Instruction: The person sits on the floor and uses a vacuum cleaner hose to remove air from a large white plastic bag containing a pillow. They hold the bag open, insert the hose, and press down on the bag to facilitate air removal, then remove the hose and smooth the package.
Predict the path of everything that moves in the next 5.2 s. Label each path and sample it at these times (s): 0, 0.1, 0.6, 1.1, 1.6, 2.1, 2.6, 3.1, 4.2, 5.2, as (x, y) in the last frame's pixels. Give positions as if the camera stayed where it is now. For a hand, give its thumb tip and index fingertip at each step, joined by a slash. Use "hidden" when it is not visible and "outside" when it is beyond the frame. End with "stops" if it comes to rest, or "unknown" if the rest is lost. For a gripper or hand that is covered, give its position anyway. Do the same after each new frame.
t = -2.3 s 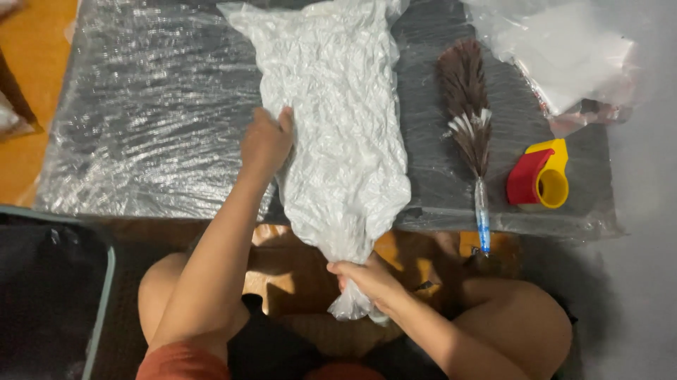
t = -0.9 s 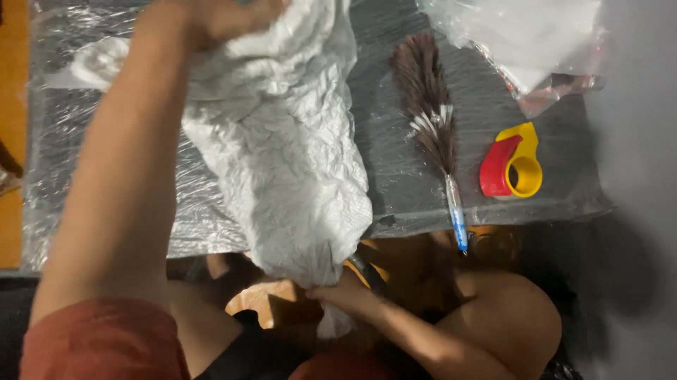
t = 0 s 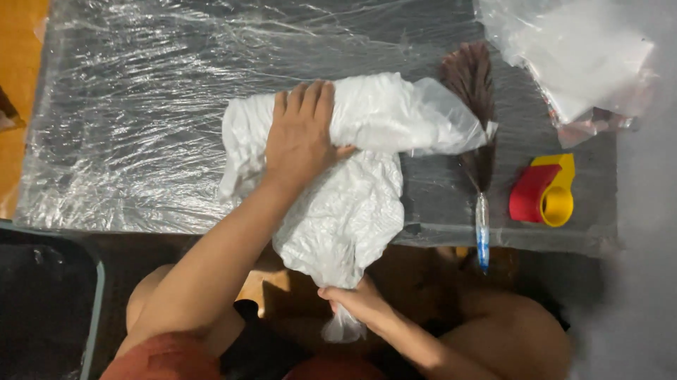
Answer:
white pillow in plastic bag: (341, 174) (339, 167) (338, 159) (346, 172) (339, 172) (333, 159) (333, 156) (325, 156) (328, 133) (313, 140)
vacuum hose with white nozzle: hidden hidden hidden hidden hidden hidden hidden (376, 335) (341, 323) (312, 302)
left hand: (358, 150)/(328, 84) (359, 131)/(327, 73) (363, 102)/(342, 20) (431, 109)/(378, 45) (404, 111)/(358, 76) (365, 21)/(319, 3) (321, 92)/(262, 59) (279, 155)/(215, 126) (258, 283)/(310, 266) (298, 319)/(289, 290)
right hand: (323, 292)/(334, 302) (321, 293)/(329, 295) (324, 288)/(326, 278) (324, 293)/(331, 286) (322, 292)/(322, 275) (323, 291)/(327, 277) (323, 288)/(324, 276) (324, 287)/(331, 288) (309, 258)/(317, 257) (290, 232)/(286, 235)

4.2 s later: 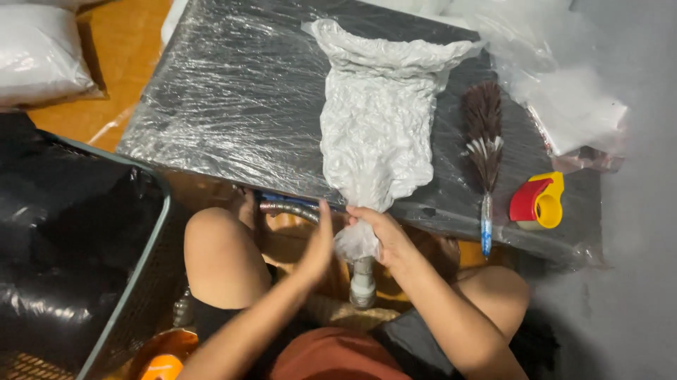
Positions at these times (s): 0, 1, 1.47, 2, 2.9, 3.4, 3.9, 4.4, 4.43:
white pillow in plastic bag: (379, 116) (369, 116) (366, 121) (366, 115) (357, 121) (362, 113) (369, 114) (376, 118) (375, 118)
vacuum hose with white nozzle: (363, 272) (345, 245) (340, 248) (339, 253) (340, 257) (341, 264) (278, 260) (286, 248) (288, 247)
left hand: (328, 188)/(350, 211) (334, 250)/(325, 235) (329, 265)/(320, 245) (339, 277)/(318, 253) (342, 288)/(334, 274) (341, 304)/(334, 283) (290, 284)/(292, 285) (303, 255)/(303, 264) (307, 253)/(307, 261)
right hand: (346, 211)/(350, 217) (337, 185)/(329, 193) (335, 179)/(326, 190) (341, 172)/(331, 187) (333, 175)/(323, 190) (348, 169)/(328, 187) (349, 176)/(337, 192) (362, 214)/(362, 219) (364, 214)/(362, 219)

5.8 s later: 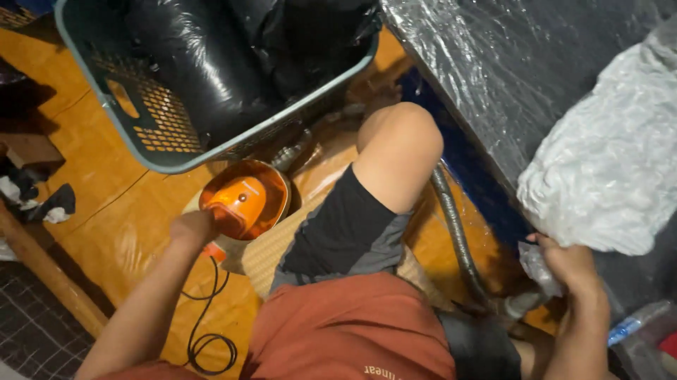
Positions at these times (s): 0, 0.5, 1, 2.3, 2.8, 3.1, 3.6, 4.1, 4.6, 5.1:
white pillow in plastic bag: (608, 164) (619, 152) (648, 139) outside outside outside (663, 153) outside outside outside
left hand: (215, 223)/(209, 220) (233, 245)/(212, 245) (271, 199)/(249, 191) (636, 162)/(570, 156) outside outside (659, 111)/(617, 109) outside (622, 265)/(661, 222) (644, 275)/(668, 221)
right hand: (533, 236)/(540, 224) (531, 234)/(544, 218) (528, 232)/(524, 218) (582, 262)/(575, 269) (562, 244)/(550, 247) (552, 229)/(538, 227) (551, 237)/(541, 234) (542, 228)/(548, 235) (531, 224)/(524, 221) (533, 237)/(525, 238)

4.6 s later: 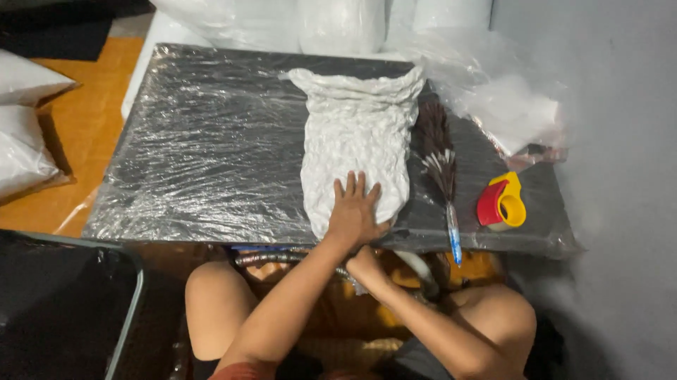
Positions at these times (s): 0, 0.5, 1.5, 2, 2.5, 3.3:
left hand: (391, 226)/(379, 186) (398, 224)/(379, 184) (348, 229)/(330, 229) (354, 247)/(354, 247) (366, 249)/(361, 248) (361, 249)/(360, 253)
right hand: (337, 255)/(338, 254) (351, 258)/(355, 258) (352, 243)/(359, 249) (345, 243)/(351, 243) (344, 250)/(355, 241) (359, 258)/(368, 251)

